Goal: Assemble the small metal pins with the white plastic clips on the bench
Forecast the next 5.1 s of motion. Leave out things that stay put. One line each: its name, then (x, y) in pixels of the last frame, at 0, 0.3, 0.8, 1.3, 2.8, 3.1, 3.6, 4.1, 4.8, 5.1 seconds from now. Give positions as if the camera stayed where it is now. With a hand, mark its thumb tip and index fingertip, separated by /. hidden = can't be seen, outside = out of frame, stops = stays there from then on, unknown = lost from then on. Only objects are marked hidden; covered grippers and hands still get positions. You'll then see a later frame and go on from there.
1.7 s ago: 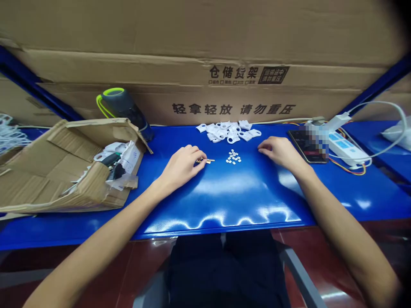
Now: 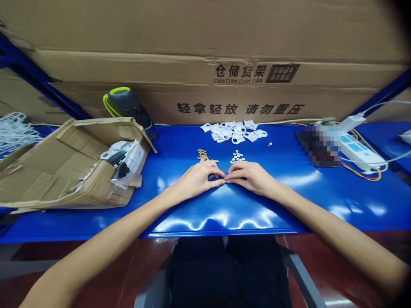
small brass pin: (270, 145) (270, 145) (270, 145) (270, 145) hidden (225, 177) (223, 177) (225, 174) (234, 179) (228, 175)
small white plastic ring: hidden hidden hidden hidden hidden (226, 177) hidden hidden (230, 167) (231, 164)
left hand: (225, 181)/(226, 179) (225, 181)/(226, 180) (224, 176)/(225, 179) (219, 177)/(219, 178) (224, 179)/(223, 181) (221, 178)/(221, 180) (223, 177)/(222, 177) (218, 177)/(219, 176) (225, 173)/(226, 171) (222, 170)/(228, 166)
right hand: (227, 180)/(225, 183) (225, 178)/(224, 180) (225, 178)/(223, 181) (224, 178)/(222, 178) (226, 181)/(224, 182) (228, 177)/(228, 178) (226, 178)/(225, 179) (231, 175)/(230, 177) (239, 180)/(240, 182) (233, 174)/(233, 177)

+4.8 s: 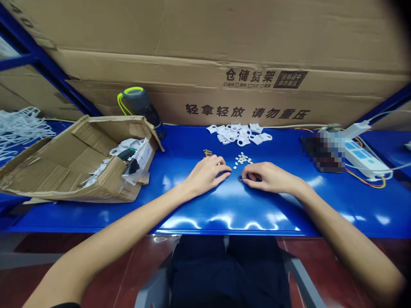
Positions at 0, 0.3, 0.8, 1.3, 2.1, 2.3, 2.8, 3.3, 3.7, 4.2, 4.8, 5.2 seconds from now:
small brass pin: (241, 180) (235, 175) (231, 174) hidden hidden hidden hidden hidden hidden hidden hidden hidden
left hand: (230, 173)/(231, 172) (228, 170)/(233, 167) (218, 163)/(221, 163) (222, 172)/(230, 170) (223, 168)/(228, 163) (220, 163)/(223, 164) (219, 161)/(222, 160) (233, 189)/(227, 189) (231, 187)/(226, 189) (231, 186)/(226, 189) (232, 186)/(227, 189) (219, 167)/(218, 168)
right hand: (244, 181)/(245, 183) (238, 175)/(238, 178) (234, 174)/(231, 175) (242, 166)/(234, 166) (235, 167)/(227, 162) (238, 164)/(230, 161) (240, 161)/(232, 159) (232, 183)/(233, 185) (232, 183)/(235, 185) (232, 182)/(234, 185) (232, 182)/(235, 185) (242, 169)/(239, 170)

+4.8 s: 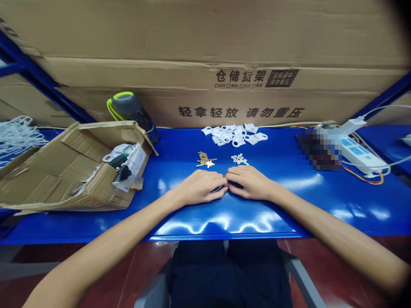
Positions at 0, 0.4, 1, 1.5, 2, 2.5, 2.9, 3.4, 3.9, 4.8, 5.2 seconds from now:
small brass pin: hidden hidden (211, 164) (212, 166) (218, 168) (219, 167) (224, 173) (224, 172) (222, 168) stops
left hand: (227, 189)/(222, 191) (214, 169)/(213, 170) (212, 168)/(212, 167) (211, 165)/(213, 164) (215, 168)/(216, 164) (216, 167)/(215, 168) (224, 175)/(222, 172) (221, 172)/(220, 170) stops
right hand: (227, 185)/(231, 187) (237, 170)/(235, 172) (242, 164)/(238, 163) (241, 164)/(239, 164) (241, 164)/(239, 165) (236, 167)/(232, 166) (229, 174)/(227, 175) (230, 172)/(228, 171) (240, 163)/(238, 164) (239, 162)/(239, 164) (234, 171)/(232, 171)

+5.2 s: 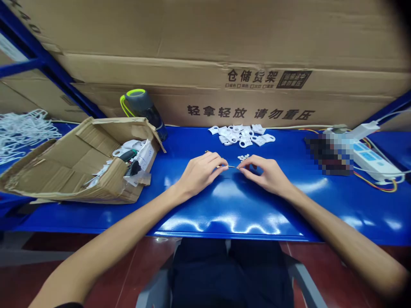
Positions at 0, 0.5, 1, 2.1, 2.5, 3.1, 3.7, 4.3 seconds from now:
small brass pin: (232, 167) (233, 170) (233, 171) (235, 169) (235, 170) (234, 173) (231, 178) (231, 185)
small white plastic ring: hidden hidden hidden (239, 169) (239, 170) (233, 172) (230, 178) (230, 185)
left hand: (227, 169)/(226, 167) (230, 172)/(228, 170) (231, 172)/(229, 171) (232, 172)/(231, 171) (234, 169)/(231, 170) (233, 175)/(232, 174) (232, 180)/(228, 179) (231, 187)/(229, 186)
right hand: (241, 170)/(239, 171) (237, 173)/(236, 171) (237, 171)/(237, 171) (241, 171)/(239, 171) (240, 173)/(240, 173) (237, 176)/(233, 174) (235, 179)/(231, 180) (234, 186)/(233, 186)

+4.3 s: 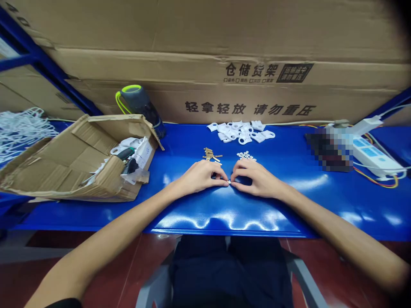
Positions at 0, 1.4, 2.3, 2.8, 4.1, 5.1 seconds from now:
small brass pin: hidden hidden (219, 167) (228, 174) (229, 167) (231, 167)
left hand: (230, 184)/(228, 183) (226, 170)/(225, 170) (217, 166)/(217, 165) (228, 174)/(226, 174) (225, 168)/(225, 168) (227, 170)/(227, 168)
right hand: (233, 183)/(232, 183) (236, 170)/(226, 167) (246, 161)/(241, 161) (231, 175)/(230, 175) (239, 163)/(237, 164) (236, 169)/(235, 170)

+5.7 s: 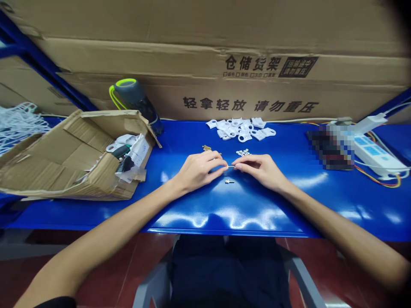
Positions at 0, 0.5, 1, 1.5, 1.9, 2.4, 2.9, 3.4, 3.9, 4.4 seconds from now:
small brass pin: (231, 166) (231, 168) (230, 165) (230, 170) (229, 173) (229, 177) stops
small white plastic ring: hidden (235, 169) (234, 165) (230, 169) (229, 173) (228, 177) stops
left hand: (226, 169)/(226, 167) (227, 170)/(228, 168) (226, 167)/(225, 166) (227, 171)/(226, 170) (227, 175)/(226, 173) (223, 173)/(225, 173) (224, 170)/(226, 168) (224, 170)/(227, 169) (216, 158)/(217, 158) (213, 159)/(214, 159)
right hand: (235, 166)/(232, 166) (236, 166)/(233, 168) (235, 167)/(233, 164) (231, 172)/(231, 172) (232, 174)/(231, 176) (232, 178)/(231, 179) (234, 169)/(227, 169) (235, 170)/(229, 171) (234, 177)/(233, 179) (242, 164)/(237, 165)

